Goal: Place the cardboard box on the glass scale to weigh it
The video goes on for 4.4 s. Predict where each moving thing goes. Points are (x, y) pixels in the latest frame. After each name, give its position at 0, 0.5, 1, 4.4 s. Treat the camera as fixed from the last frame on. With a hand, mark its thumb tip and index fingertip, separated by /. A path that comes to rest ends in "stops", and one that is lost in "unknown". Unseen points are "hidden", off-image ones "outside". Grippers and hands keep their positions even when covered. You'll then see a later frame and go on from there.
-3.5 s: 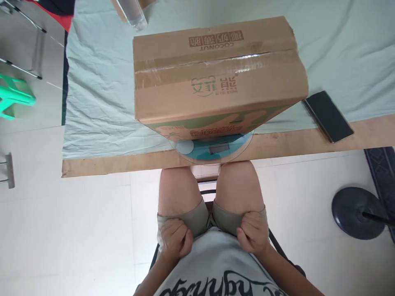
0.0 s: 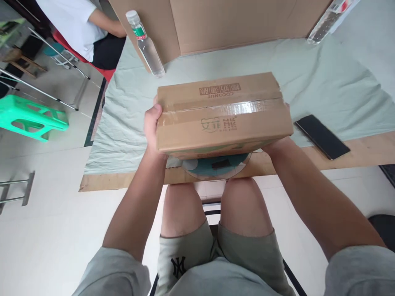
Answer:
taped brown cardboard box with green print: hidden (218, 108) (220, 111) (224, 102)

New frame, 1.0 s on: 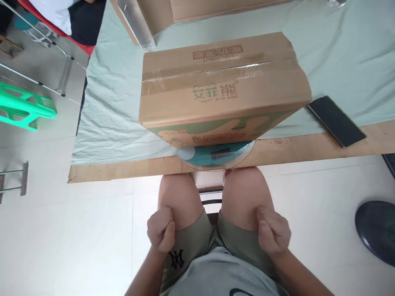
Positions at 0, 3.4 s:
taped brown cardboard box with green print: (220, 92) (227, 78)
left hand: (177, 218)/(167, 236) (122, 79)/(125, 87)
right hand: (262, 219)/(267, 238) (322, 33)/(265, 53)

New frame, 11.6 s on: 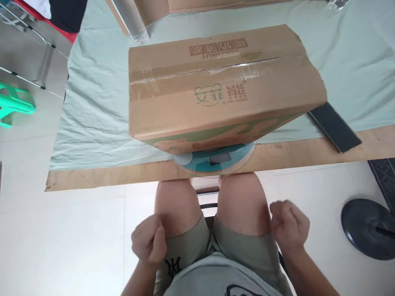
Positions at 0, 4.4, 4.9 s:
left hand: (163, 219)/(154, 239) (130, 99)/(157, 91) (119, 148)/(137, 111)
right hand: (282, 201)/(288, 221) (335, 92)/(273, 84) (294, 122)/(265, 102)

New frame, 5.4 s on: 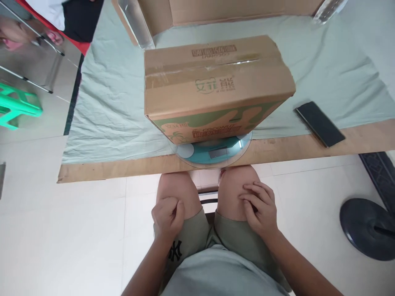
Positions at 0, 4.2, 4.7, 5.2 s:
left hand: (177, 200)/(172, 220) (151, 77)/(149, 72) (151, 73)/(155, 65) (169, 211)/(159, 228)
right hand: (248, 199)/(240, 198) (281, 63)/(258, 73) (286, 63)/(251, 71) (258, 211)/(267, 232)

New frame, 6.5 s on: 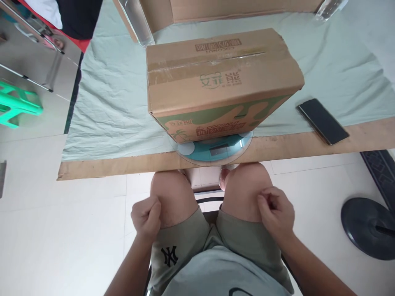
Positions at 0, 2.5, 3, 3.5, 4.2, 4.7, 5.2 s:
taped brown cardboard box with green print: (221, 85) (230, 217) (223, 144) (218, 87) stops
left hand: (158, 199)/(150, 219) (136, 192)/(154, 176) unknown

